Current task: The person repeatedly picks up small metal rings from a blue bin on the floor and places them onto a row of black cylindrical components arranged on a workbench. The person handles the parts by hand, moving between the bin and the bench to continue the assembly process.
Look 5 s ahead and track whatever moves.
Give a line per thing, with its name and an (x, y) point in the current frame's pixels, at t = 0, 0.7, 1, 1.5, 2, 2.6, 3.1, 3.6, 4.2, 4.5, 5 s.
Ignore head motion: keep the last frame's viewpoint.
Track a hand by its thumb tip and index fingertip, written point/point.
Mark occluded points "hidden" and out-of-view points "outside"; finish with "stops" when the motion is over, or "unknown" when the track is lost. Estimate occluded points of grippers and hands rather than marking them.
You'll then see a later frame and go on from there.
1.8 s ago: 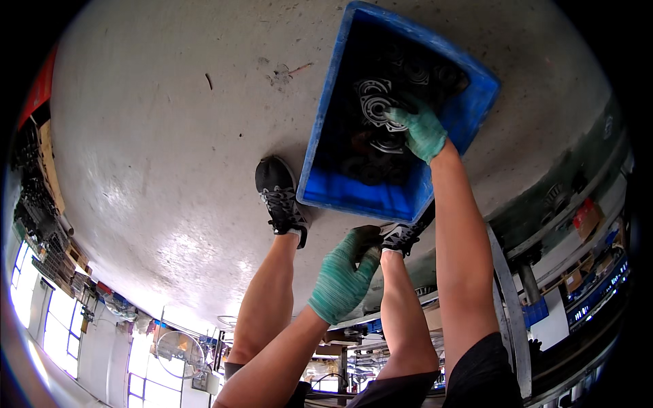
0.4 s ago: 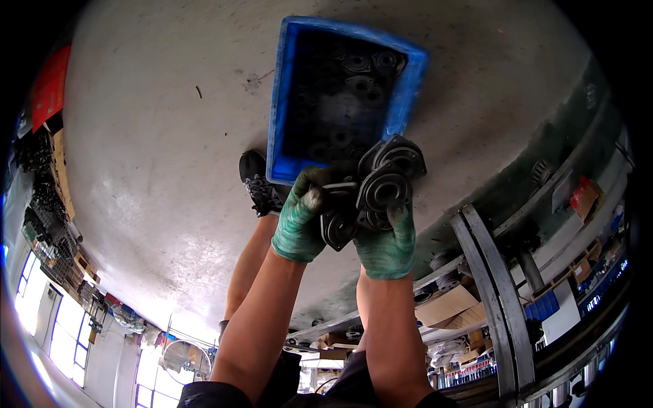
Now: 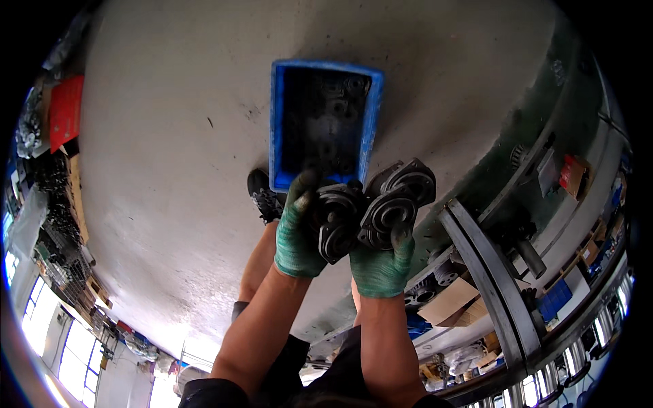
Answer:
bunch of metal rings: (396, 204) hidden hidden hidden hidden hidden hidden (601, 309) hidden hidden hidden
bunch of metal rings: (338, 216) outside hidden hidden hidden hidden hidden hidden hidden hidden hidden
flanged metal ring: hidden hidden hidden hidden hidden hidden hidden (560, 265) (548, 252) stops
flanged metal ring: hidden hidden hidden hidden hidden hidden hidden hidden (560, 281) (577, 229) (578, 240)

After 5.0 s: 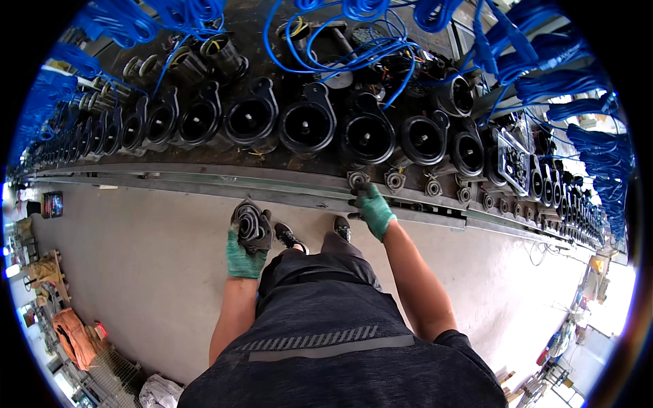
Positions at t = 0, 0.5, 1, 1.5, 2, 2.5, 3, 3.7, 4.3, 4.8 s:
bunch of metal rings: (251, 225) (229, 225) (234, 203) (229, 189) (230, 179) (214, 189) (169, 203) (147, 194) hidden hidden
flanged metal ring: (358, 181) (320, 171) stops
flanged metal ring: hidden hidden hidden (249, 194) (273, 167) (219, 161) stops
flanged metal ring: hidden hidden hidden hidden (243, 167) (226, 163) stops
flanged metal ring: hidden hidden hidden hidden hidden hidden hidden (168, 192) (187, 164) (187, 162)
rusty metal ring: hidden hidden hidden hidden hidden hidden hidden hidden (145, 183) (149, 168)
left hand: (234, 223)/(245, 206) (215, 222)/(228, 206) (220, 194)/(235, 184) (224, 183)/(226, 176) (220, 168)/(226, 163) (206, 173)/(212, 168) (162, 194)/(170, 185) (141, 188)/(149, 174) (142, 179)/(142, 173) (149, 167)/(145, 161)
right hand: (355, 199)/(354, 186) (310, 181)/(317, 162) (245, 214)/(251, 193) (251, 193)/(253, 184) (279, 177)/(288, 164) (273, 192)/(281, 175) (194, 173)/(188, 168) (164, 194)/(170, 185) (180, 164)/(183, 154) (183, 173)/(186, 167)

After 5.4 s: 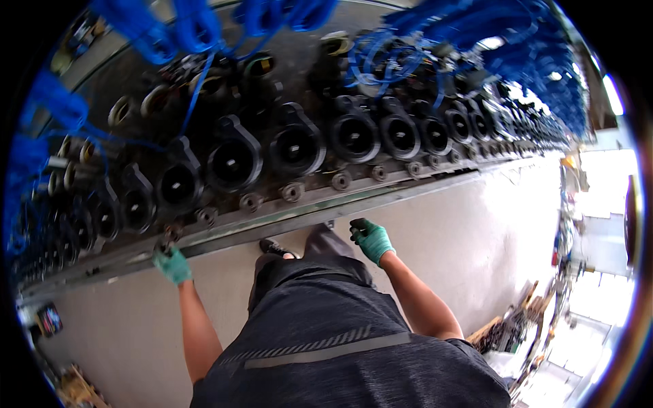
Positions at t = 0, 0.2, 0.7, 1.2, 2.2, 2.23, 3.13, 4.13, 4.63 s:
left hand: (170, 243)/(159, 241) (191, 264)/(180, 257) (306, 340)/(302, 339) (407, 320)/(404, 321) (415, 342)/(412, 343) (414, 345)/(412, 345) (335, 393)/(333, 392) outside (164, 378)/(164, 375)
right hand: (354, 231)/(351, 224) (384, 235)/(382, 230) (364, 215)/(354, 212) (355, 243)/(349, 242) (308, 262)/(306, 262) (307, 261)/(306, 261) (218, 341)/(218, 337) (149, 364)/(149, 360) (157, 347)/(155, 344)

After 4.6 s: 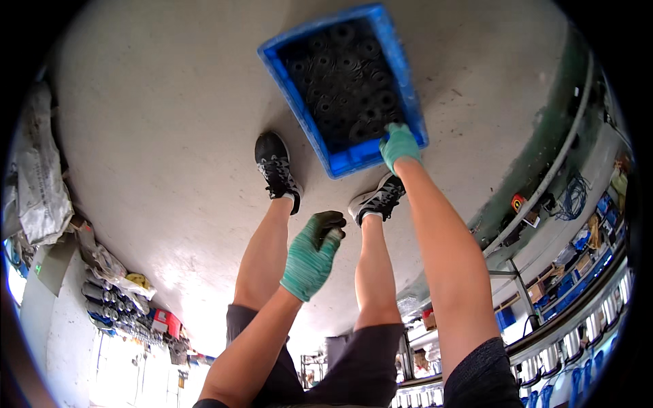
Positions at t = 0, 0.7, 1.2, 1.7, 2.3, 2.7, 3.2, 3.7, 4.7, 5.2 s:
stack of metal rings: hidden hidden hidden hidden (363, 141) (354, 199) (358, 189) (366, 189) (367, 187) (356, 179)
left hand: (337, 232)/(340, 218) (356, 202)/(359, 190) (354, 199)/(357, 187) (352, 199)/(354, 187) (311, 160)/(320, 155) (346, 187)/(363, 173) (345, 191)/(366, 176) (363, 192)/(377, 174) (362, 183)/(377, 170) (351, 174)/(365, 162)
right hand: (383, 141)/(389, 128) (332, 134)/(341, 109) (331, 137)/(329, 109) (332, 134)/(320, 116) (361, 158)/(362, 123) (358, 215)/(360, 162) (360, 137)/(353, 131) (362, 148)/(352, 135) (340, 162)/(338, 133) (350, 153)/(349, 130)

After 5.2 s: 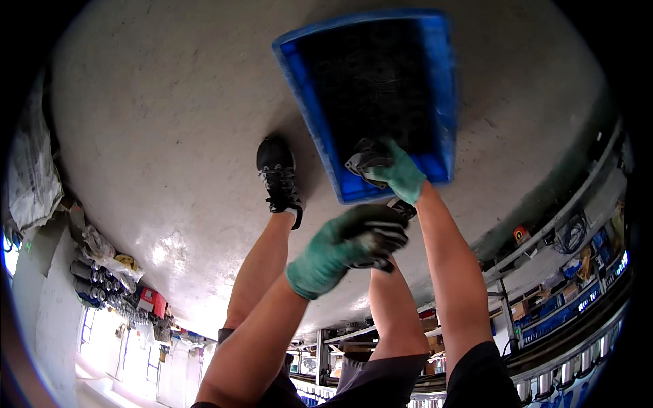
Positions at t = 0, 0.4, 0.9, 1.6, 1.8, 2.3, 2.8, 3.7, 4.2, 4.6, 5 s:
stack of metal rings: (380, 237) (432, 361) outside outside outside outside (458, 404) (444, 407) outside (444, 407) (447, 406)
stack of metal rings: (369, 163) (472, 392) outside hidden hidden hidden hidden hidden hidden hidden hidden
flanged metal ring: hidden hidden hidden hidden hidden hidden outside (408, 395) stops
flanged metal ring: hidden hidden hidden hidden hidden hidden hidden hidden hidden outside (420, 390)
left hand: (377, 240)/(390, 209) (426, 390)/(447, 302) outside outside outside (486, 403)/(478, 406) (470, 400)/(462, 404) (454, 404)/(445, 402) (449, 406)/(443, 405) (455, 404)/(447, 403) (457, 404)/(450, 401)
right hand: (368, 178)/(368, 146) outside/(490, 355) outside outside outside outside outside (413, 403)/(414, 403) outside outside (415, 391)/(416, 392)

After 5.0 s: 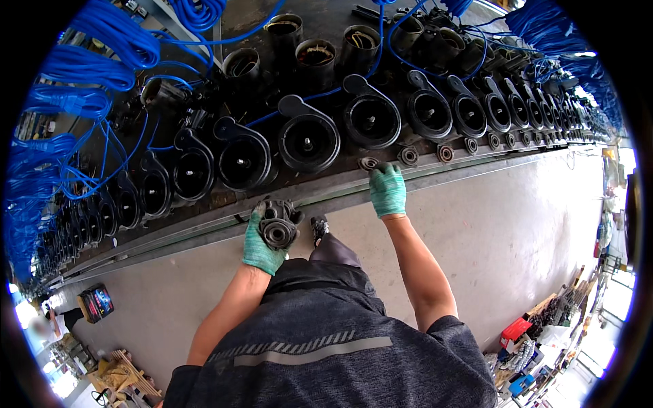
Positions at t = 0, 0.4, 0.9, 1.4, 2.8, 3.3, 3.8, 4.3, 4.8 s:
stack of metal rings: (278, 224) (278, 226) (263, 229) (251, 236) (230, 244) (223, 256) (196, 262) (180, 264) (161, 270)
flanged metal ring: hidden hidden (301, 209) (319, 185) stops
flanged metal ring: hidden hidden hidden hidden hidden (234, 206) (219, 206) stops
flanged metal ring: hidden hidden hidden hidden hidden hidden hidden (183, 270) (206, 212)
left hand: (258, 203)/(278, 201) (261, 205)/(280, 204) (243, 210)/(260, 207) (231, 220)/(251, 214) (211, 238)/(230, 229) (203, 247)/(220, 238) (180, 257)/(193, 243) (171, 261)/(176, 248) (150, 269)/(158, 257)
right hand: (374, 176)/(375, 173) (318, 219)/(319, 203) (311, 211)/(311, 202) (329, 184)/(334, 171) (255, 231)/(251, 221) (236, 215)/(234, 210) (205, 256)/(202, 244) (187, 275)/(183, 264) (209, 209)/(211, 199)

